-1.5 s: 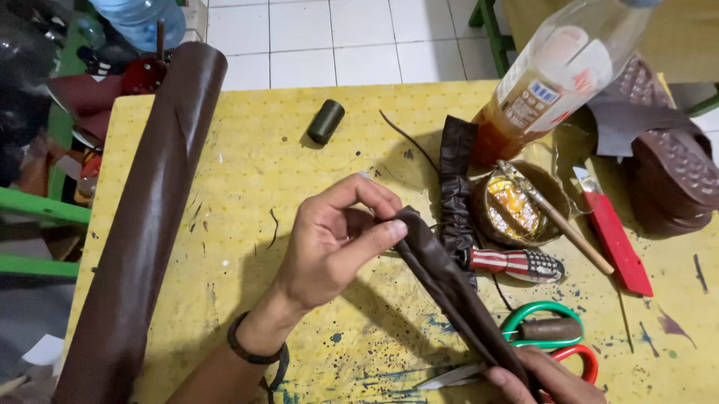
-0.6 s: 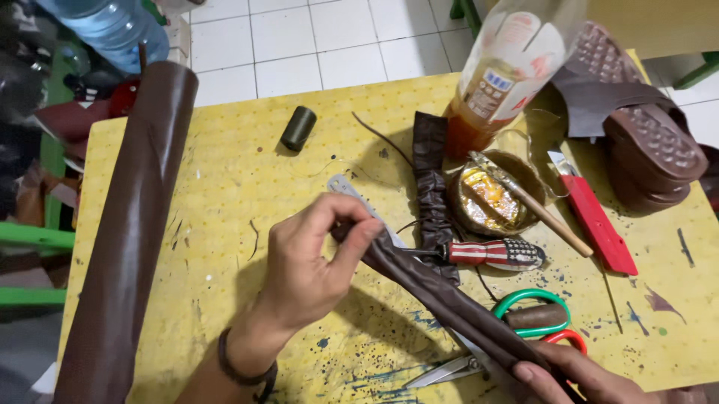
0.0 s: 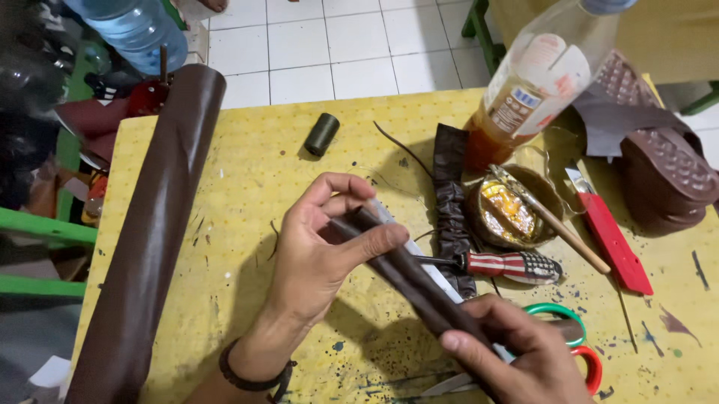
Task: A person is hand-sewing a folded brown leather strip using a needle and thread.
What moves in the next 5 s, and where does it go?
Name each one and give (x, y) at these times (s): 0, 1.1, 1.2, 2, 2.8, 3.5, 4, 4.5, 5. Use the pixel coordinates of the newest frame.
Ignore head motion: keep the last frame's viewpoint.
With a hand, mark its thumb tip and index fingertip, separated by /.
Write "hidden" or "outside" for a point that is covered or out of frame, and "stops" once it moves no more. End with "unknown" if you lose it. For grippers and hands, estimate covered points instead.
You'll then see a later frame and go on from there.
folded brown leather strip: (433, 305) (417, 266) (419, 263) (398, 232) (408, 313) (353, 286) (331, 280) (360, 282) (369, 275)
clear plastic strip: hidden hidden hidden hidden hidden hidden outside (496, 218) (482, 230)
left hand: (398, 235)/(372, 197) (372, 215)/(374, 215) (370, 210)/(372, 213) (282, 158)/(278, 147) (495, 355)/(491, 329) (433, 265)/(418, 251) (402, 264)/(401, 226) (436, 317)/(424, 222) (427, 267)/(426, 254)
right hand: (444, 339)/(454, 333) (450, 333)/(452, 338) (462, 341)/(453, 339) (555, 320)/(554, 310) (536, 394)/(513, 336) (592, 186)/(599, 182) outside (558, 167)/(571, 168) (515, 176)/(479, 173)

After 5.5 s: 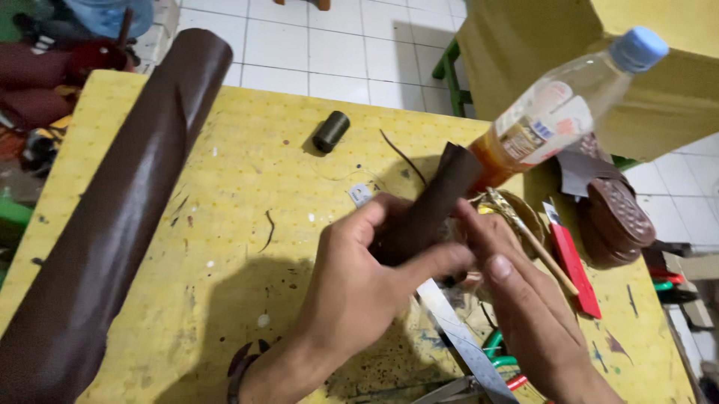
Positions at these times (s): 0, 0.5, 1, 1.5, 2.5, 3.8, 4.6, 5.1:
folded brown leather strip: (373, 258) (326, 245) (334, 254) (350, 265) (373, 326) (358, 334) (350, 334) (338, 325)
clear plastic strip: (463, 264) (441, 264) (480, 274) (505, 284) (529, 316) (563, 359) (543, 344) (517, 344)
left hand: (469, 252)/(442, 227) (400, 220)/(389, 231) (417, 220)/(397, 228) (426, 238)/(425, 232) (476, 336)/(456, 343) (490, 350)/(469, 338) (487, 347)/(491, 304) (470, 349)/(466, 324)
right hand: (495, 263)/(464, 208) (446, 300)/(448, 316) (536, 330)/(572, 356) (608, 344)/(618, 360) (527, 311)/(528, 313) (501, 351)/(513, 353) (486, 340)/(494, 326) (474, 360)/(483, 304)

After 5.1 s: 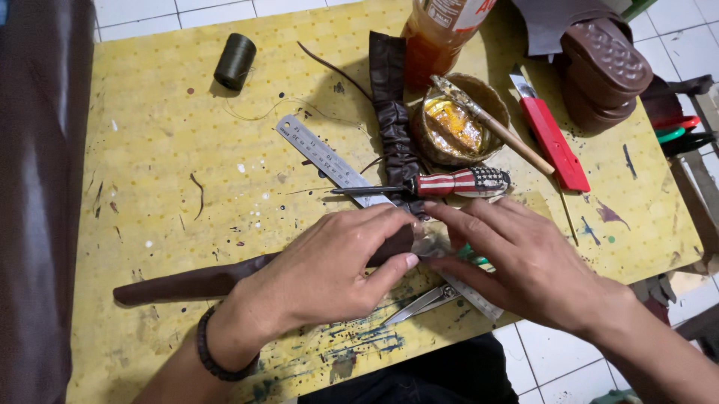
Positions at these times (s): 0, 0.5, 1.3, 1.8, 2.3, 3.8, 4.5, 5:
folded brown leather strip: (270, 270) (252, 281) (270, 265) (265, 272) (262, 270) (256, 276) (270, 260) (284, 256)
clear plastic strip: (472, 241) (488, 232) (503, 234) (506, 228) (536, 221) (487, 235) (507, 224) (506, 222)
left hand: (415, 260)/(415, 234) (410, 240)/(400, 250) (435, 259)/(449, 200) (426, 248)/(433, 192) (407, 272)/(430, 178) (416, 282)/(381, 262) (394, 253)/(396, 222) (409, 253)/(420, 210)
right hand: (433, 267)/(429, 209) (466, 265)/(450, 203) (465, 254)/(456, 207) (454, 232)/(446, 192) (448, 234)/(435, 219) (418, 262)/(416, 248) (425, 242)/(429, 234) (449, 241)/(453, 219)

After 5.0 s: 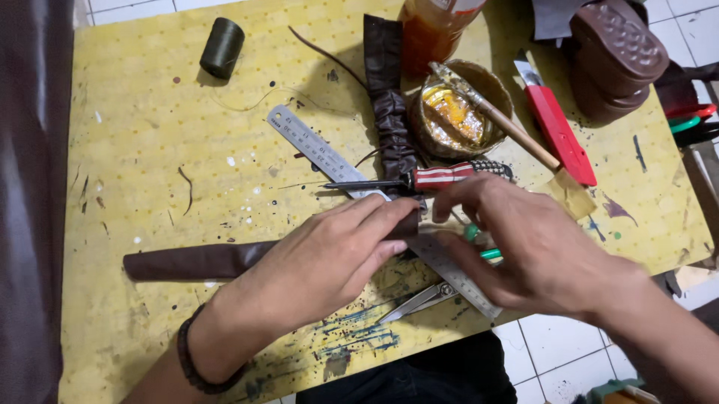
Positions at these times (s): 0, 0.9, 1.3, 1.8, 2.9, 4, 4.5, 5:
folded brown leather strip: (272, 254) (261, 265) (258, 266) (256, 274) (265, 260) (262, 258) (262, 261) (264, 278)
clear plastic strip: (506, 219) (517, 229) (491, 236) (483, 234) (476, 214) (491, 212) (487, 206) (481, 193)
left hand: (404, 250)/(416, 205) (404, 269)/(388, 246) (375, 261)/(381, 244) (409, 274)/(382, 248) (427, 250)/(434, 206) (389, 248)/(420, 184) (416, 245)/(430, 193) (424, 255)/(438, 177)
right hand: (445, 239)/(449, 215) (443, 265)/(436, 226) (397, 260)/(406, 236) (423, 259)/(427, 232) (570, 273)/(585, 128) (557, 202)/(555, 150) (543, 205)/(531, 161) (586, 141)/(557, 139)

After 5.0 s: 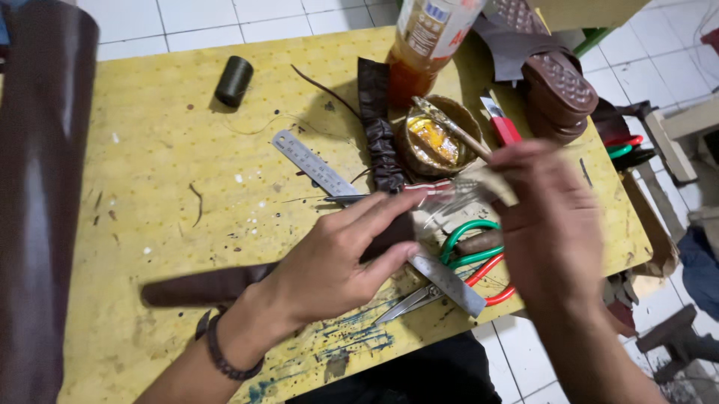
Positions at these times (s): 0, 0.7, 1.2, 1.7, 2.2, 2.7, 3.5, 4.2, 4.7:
folded brown leather strip: (281, 275) (250, 290) (244, 274) (251, 276) (229, 274) (238, 271) (255, 303) (252, 308) (240, 303)
clear plastic strip: (461, 200) (412, 205) (418, 188) (422, 195) (415, 187) (411, 184) (466, 156) (460, 161) (461, 203)
left hand: (417, 252)/(426, 187) (397, 214)/(397, 233) (360, 186)/(373, 197) (375, 200)/(386, 214) (335, 175)/(343, 193) (351, 190)/(351, 208) (410, 233)/(406, 235) (411, 265)/(408, 266) (391, 243)/(396, 239)
right hand: (536, 159)/(515, 158) (426, 267)/(415, 190) (484, 244)/(483, 191) (426, 255)/(424, 154) (492, 258)/(483, 210) (501, 221)/(490, 208) (458, 165)/(452, 152) (444, 179)/(454, 147) (514, 187)/(518, 176)

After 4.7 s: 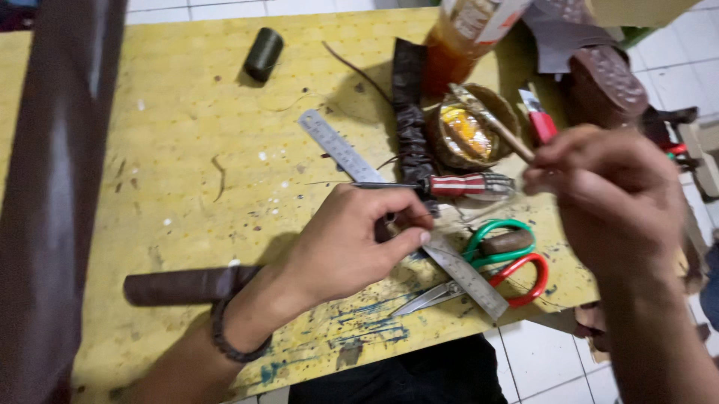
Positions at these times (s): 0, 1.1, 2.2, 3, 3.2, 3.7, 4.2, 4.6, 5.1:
folded brown leather strip: (266, 278) (287, 257) (303, 252) (307, 258) (311, 255) (323, 238) (315, 245) (312, 246) (303, 246)
clear plastic strip: (506, 196) (550, 252) (547, 245) (532, 246) (527, 249) (555, 243) (536, 251) (533, 250) (541, 252)
left hand: (426, 232)/(431, 228) (457, 265)/(445, 225) (430, 261)/(447, 208) (430, 272)/(449, 208) (436, 270)/(438, 213) (433, 258)/(442, 215) (445, 261)/(425, 240) (414, 242)/(420, 246) (402, 233)/(413, 239)
right hand: (565, 185)/(572, 173) (454, 263)/(454, 198) (459, 252)/(461, 227) (447, 252)/(438, 258) (447, 247)/(450, 247) (463, 245)/(478, 223) (447, 259)/(448, 232) (447, 261)/(455, 230) (456, 265)/(462, 233)

